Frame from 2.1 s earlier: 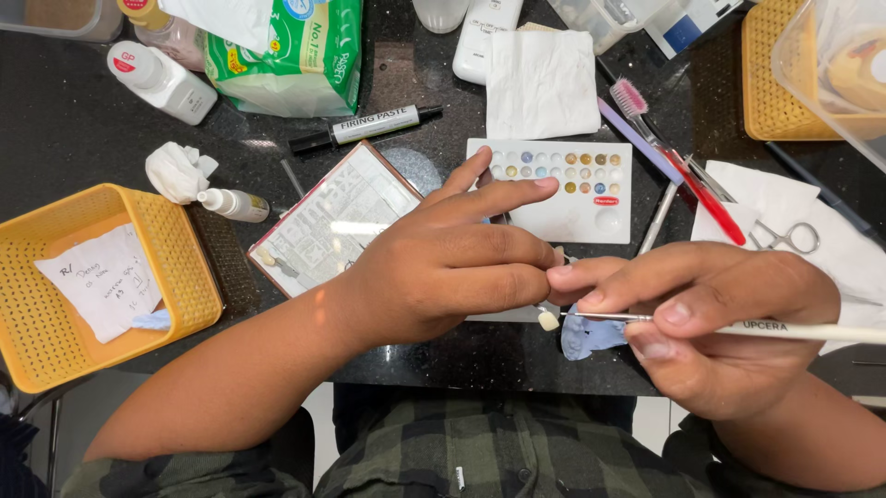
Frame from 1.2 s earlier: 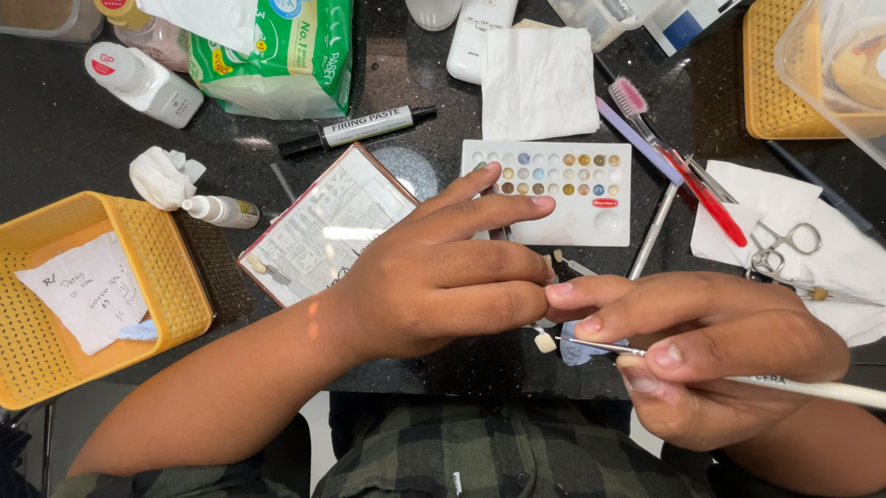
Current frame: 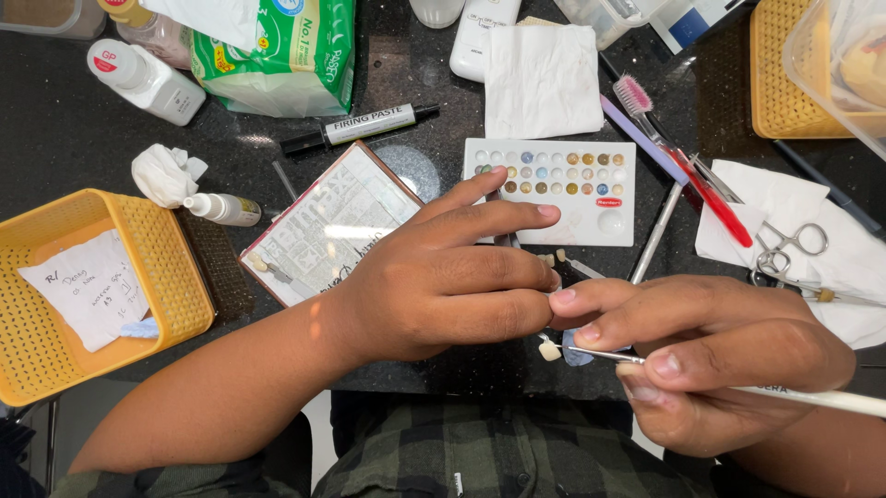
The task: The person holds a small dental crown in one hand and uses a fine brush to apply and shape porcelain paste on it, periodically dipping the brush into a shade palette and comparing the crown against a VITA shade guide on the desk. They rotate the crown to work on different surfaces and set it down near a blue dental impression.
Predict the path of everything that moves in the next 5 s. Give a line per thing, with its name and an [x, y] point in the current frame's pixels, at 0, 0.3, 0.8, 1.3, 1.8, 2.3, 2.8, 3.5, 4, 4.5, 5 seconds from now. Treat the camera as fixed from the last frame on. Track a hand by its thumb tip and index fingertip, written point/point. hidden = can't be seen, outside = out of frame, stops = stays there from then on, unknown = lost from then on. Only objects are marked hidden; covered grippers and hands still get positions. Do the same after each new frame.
white-handled fine brush: [742, 387] [778, 412] [858, 474] outside outside outside outside outside outside outside outside
small ivory dental crown on a metal holder: [550, 351] [560, 366] [591, 404] [622, 428] [690, 426] outside outside outside outside stops
left hand: [532, 317]/[543, 309] [538, 333]/[553, 325] [570, 365]/[582, 361] [595, 385]/[614, 379] [667, 446]/[676, 429] outside/[732, 485] outside outside outside outside outside
right hand: [631, 363]/[668, 343] [644, 377]/[691, 362] [684, 417]/[756, 414] [753, 443]/[821, 443] outside/[811, 419] outside outside outside outside outside outside

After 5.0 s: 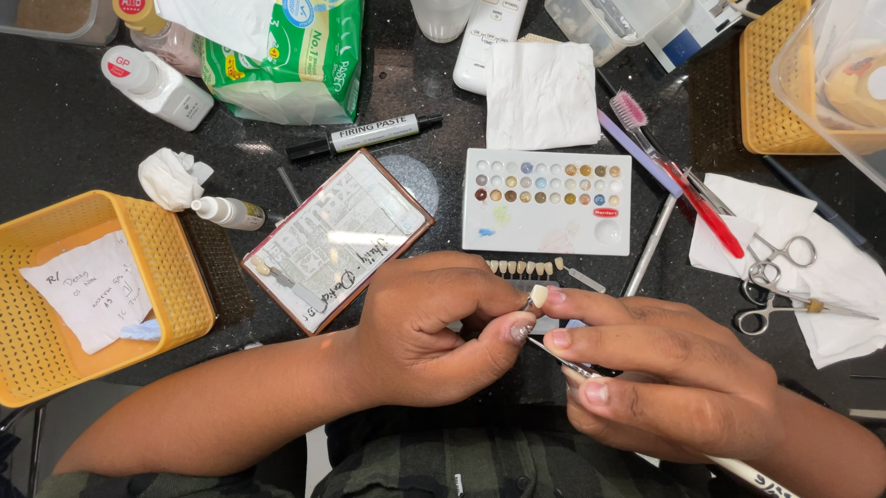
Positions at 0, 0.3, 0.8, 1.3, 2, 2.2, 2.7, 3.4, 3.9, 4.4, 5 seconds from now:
white-handled fine brush: [671, 427] [713, 422] [705, 455] [707, 467] [710, 482] [712, 486] [781, 450] [788, 455] [810, 457] [827, 459] [831, 490]
small ivory dental crown on a metal holder: [539, 295] [535, 299] [544, 328] [549, 334] [550, 344] [551, 347] [571, 359] [580, 369] [589, 376] [595, 380] [578, 375]
left hand: [521, 321]/[516, 319] [521, 327]/[516, 321] [529, 360]/[522, 355] [536, 366]/[526, 361] [536, 377]/[530, 369] [537, 380]/[532, 371] [563, 398]/[562, 373] [562, 400]/[564, 382] [573, 408]/[578, 385] [579, 412]/[585, 391] [577, 409]/[571, 388]
right hand: [555, 383]/[588, 377] [587, 378]/[631, 374] [600, 411]/[627, 405] [599, 430]/[617, 423] [593, 425]/[621, 435] [593, 423]/[623, 436] [653, 421]/[691, 408] [654, 423]/[692, 413] [673, 423]/[707, 409] [689, 427]/[729, 414] [688, 441]/[740, 434]

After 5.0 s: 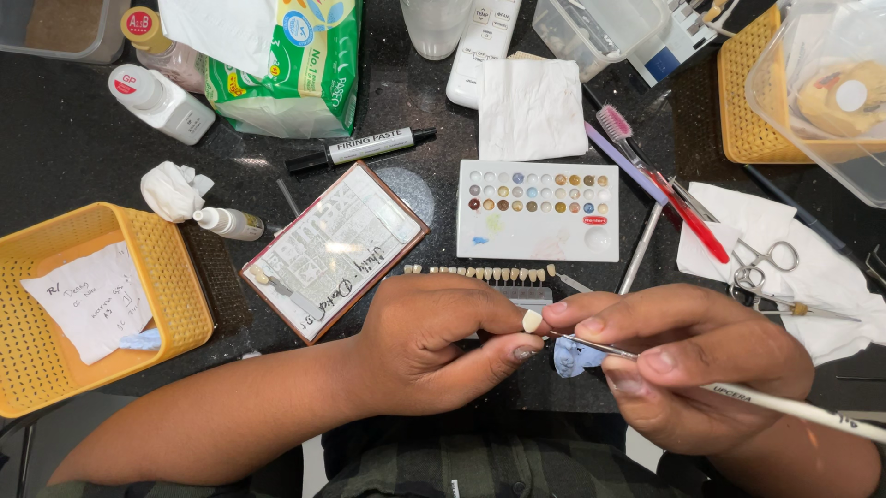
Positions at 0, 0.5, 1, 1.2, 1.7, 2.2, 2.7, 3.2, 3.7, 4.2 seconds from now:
white-handled fine brush: [725, 390] [721, 386] [710, 385] [707, 388] [704, 392] [708, 395] [702, 398] [716, 396] [705, 408] [688, 414]
small ivory dental crown on a metal holder: [532, 321] [548, 322] [548, 312] [548, 312] [547, 312] [545, 314] [541, 318] [542, 320] [535, 312] [536, 306]
left hand: [530, 349]/[526, 332] [529, 335]/[527, 316] [527, 325]/[530, 305] [525, 324]/[527, 304] [524, 322]/[525, 305] [524, 324]/[521, 309] [521, 330]/[517, 315] [522, 334]/[521, 320] [522, 331]/[513, 321] [522, 325]/[520, 317]
right hand: [623, 370]/[652, 347] [623, 366]/[643, 345] [605, 365]/[621, 340] [600, 357]/[618, 341] [596, 359]/[615, 345] [601, 365]/[621, 351] [595, 365]/[624, 350] [613, 371]/[634, 357] [596, 375]/[616, 363] [604, 368]/[607, 334]

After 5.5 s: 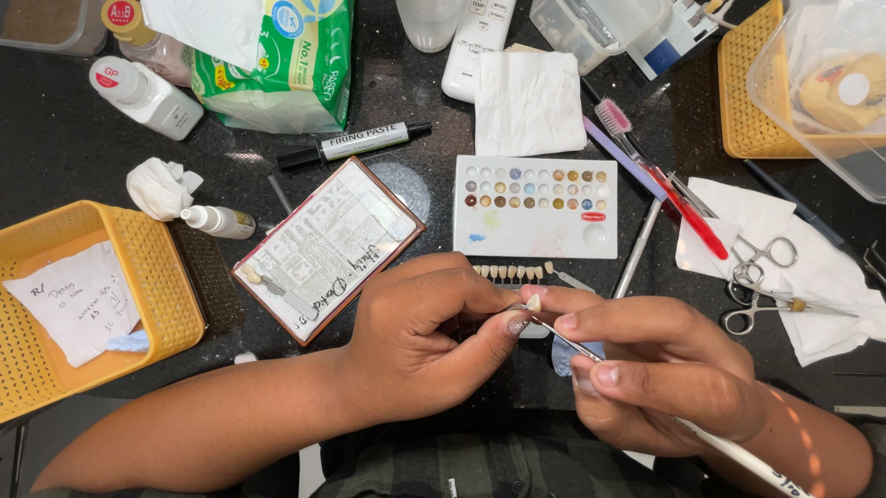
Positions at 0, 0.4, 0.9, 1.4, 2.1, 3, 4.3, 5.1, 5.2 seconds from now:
white-handled fine brush: [681, 419] [689, 426] [693, 428] [739, 405] [735, 399] [742, 412] [751, 400] [740, 398] [739, 398]
small ivory dental crown on a metal holder: [533, 303] [536, 307] [538, 310] [544, 318] [555, 326] [554, 323] [563, 321] [560, 313] [559, 313]
left hand: [516, 321]/[509, 311] [519, 324]/[512, 311] [519, 327]/[512, 315] [532, 342]/[525, 338] [538, 344]/[534, 338] [536, 343]/[533, 338] [541, 349]/[550, 325] [536, 339]/[540, 318] [534, 338]/[542, 319]
right hand: [577, 372]/[593, 355] [587, 373]/[603, 354] [585, 377]/[606, 356] [614, 366]/[642, 351] [611, 361]/[634, 350] [613, 377]/[651, 364] [627, 370]/[655, 345] [612, 365]/[643, 344] [615, 366]/[646, 345]

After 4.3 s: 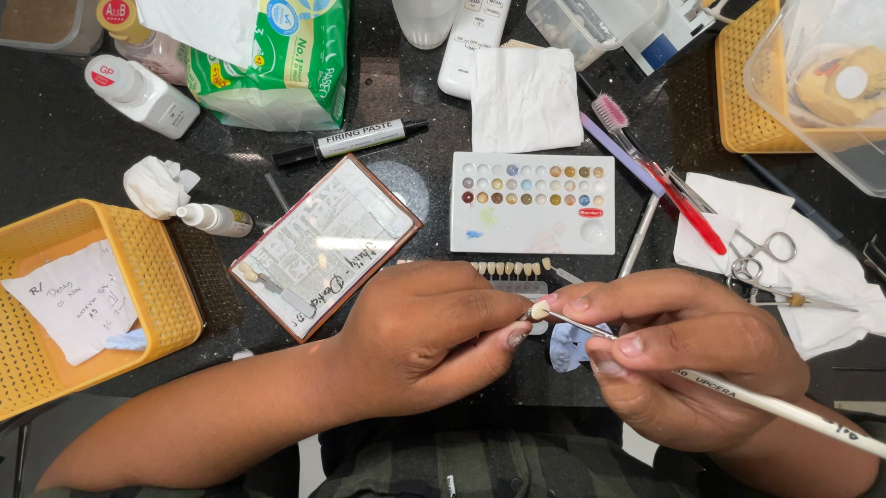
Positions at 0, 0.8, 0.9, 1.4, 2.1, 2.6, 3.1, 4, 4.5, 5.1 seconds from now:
white-handled fine brush: [712, 382] [703, 380] [702, 380] [702, 412] [675, 419] [648, 421] [637, 421] [679, 404] [710, 377] [627, 397]
small ivory dental crown on a metal holder: [539, 310] [537, 302] [536, 302] [517, 312] [502, 317] [503, 314] [496, 314] [497, 303] [520, 342] [480, 363]
left hand: [517, 336]/[526, 313] [514, 327]/[517, 307] [512, 327]/[519, 307] [524, 339]/[513, 327] [519, 334]/[502, 329] [515, 328]/[492, 325] [512, 326]/[489, 319] [505, 329]/[501, 317] [488, 347]/[506, 332] [451, 364]/[456, 355]
right hand: [598, 356]/[623, 331] [587, 352]/[612, 330] [589, 353]/[615, 331] [588, 367]/[616, 357] [553, 362]/[592, 352] [544, 371]/[569, 361] [536, 381]/[558, 368] [572, 377]/[589, 361] [619, 370]/[634, 362] [545, 393]/[554, 376]

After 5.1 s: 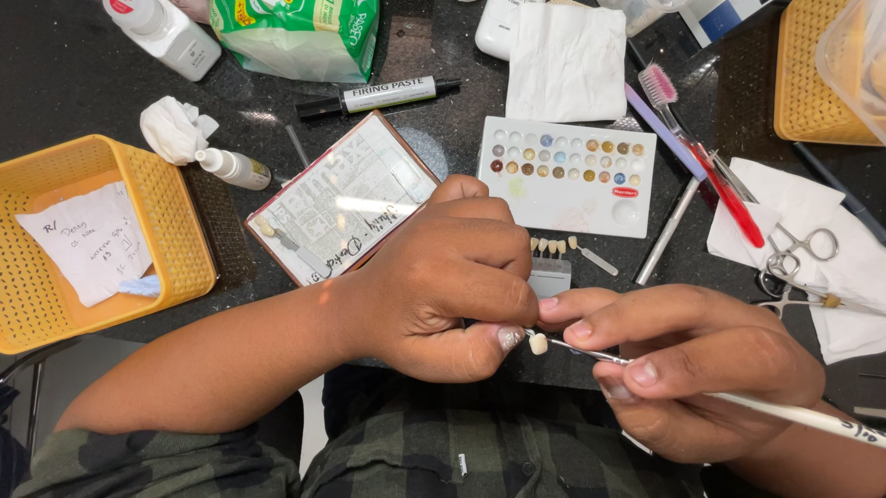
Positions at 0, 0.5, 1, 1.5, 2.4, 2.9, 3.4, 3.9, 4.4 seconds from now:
white-handled fine brush: [720, 394] [758, 409] [763, 439] [746, 394] [753, 398] [750, 412] [740, 430] [738, 390] [735, 405]
small ivory dental crown on a metal holder: [539, 343] [562, 341] [563, 356] [557, 349] [562, 343] [558, 355] [550, 353] stops
left hand: [507, 341]/[511, 332] [533, 341]/[531, 330] [533, 355]/[532, 345] [526, 349]/[517, 336] [530, 346]/[521, 333] [527, 359]/[533, 345] [521, 361]/[519, 344] [524, 361]/[505, 345] [520, 358]/[499, 342]
right hand: [612, 381]/[634, 364] [629, 385]/[673, 373] [632, 400]/[669, 398] [641, 378]/[665, 364] [632, 377]/[663, 368] [632, 389]/[666, 377] [622, 396]/[648, 395] [628, 381]/[648, 366] [618, 388]/[646, 383]

